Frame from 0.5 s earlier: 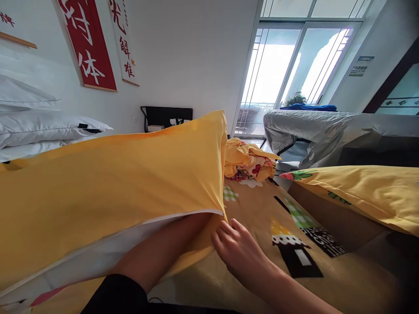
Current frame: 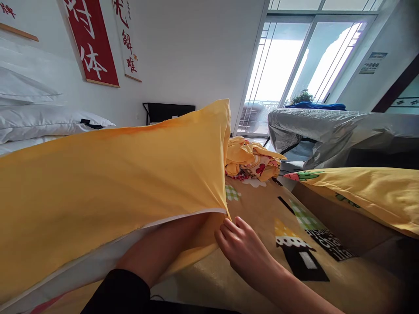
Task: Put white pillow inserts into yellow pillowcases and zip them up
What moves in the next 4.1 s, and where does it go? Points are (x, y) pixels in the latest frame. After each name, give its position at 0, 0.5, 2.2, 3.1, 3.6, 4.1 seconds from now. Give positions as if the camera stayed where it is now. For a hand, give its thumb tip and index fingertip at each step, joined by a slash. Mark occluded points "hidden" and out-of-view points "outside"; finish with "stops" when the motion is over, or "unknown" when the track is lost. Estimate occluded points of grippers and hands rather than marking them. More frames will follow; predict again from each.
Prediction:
yellow pillowcase with white pillow insert: (118, 201) (128, 193) (134, 202) (185, 203) (186, 223) (191, 228)
right hand: (227, 240)/(224, 243) (231, 248)/(233, 260) (224, 196)/(223, 201) (273, 197)/(275, 204) (293, 229)/(291, 237) (295, 223)/(294, 231)

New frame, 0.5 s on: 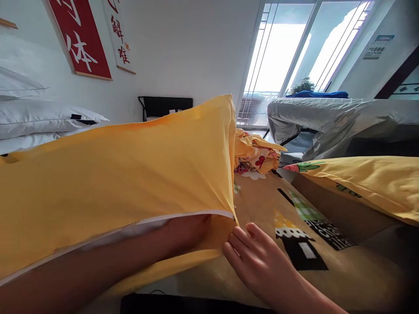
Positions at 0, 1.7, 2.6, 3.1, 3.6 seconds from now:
yellow pillowcase with white pillow insert: (121, 192) (131, 200) (183, 200) (186, 219) (190, 223)
right hand: (231, 244)/(233, 256) (224, 190)/(223, 195) (273, 190)/(276, 197) (293, 221)/(291, 228) (295, 215)/(294, 223)

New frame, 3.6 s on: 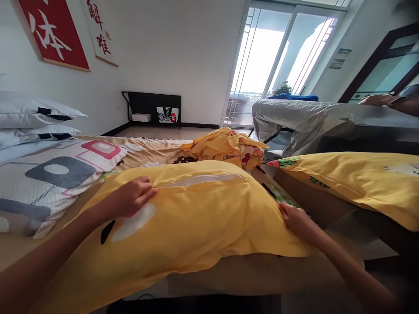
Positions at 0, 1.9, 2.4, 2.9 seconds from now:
right hand: (277, 207)/(276, 214) (111, 281)/(110, 271) (105, 313)/outside (191, 197)/(188, 190)

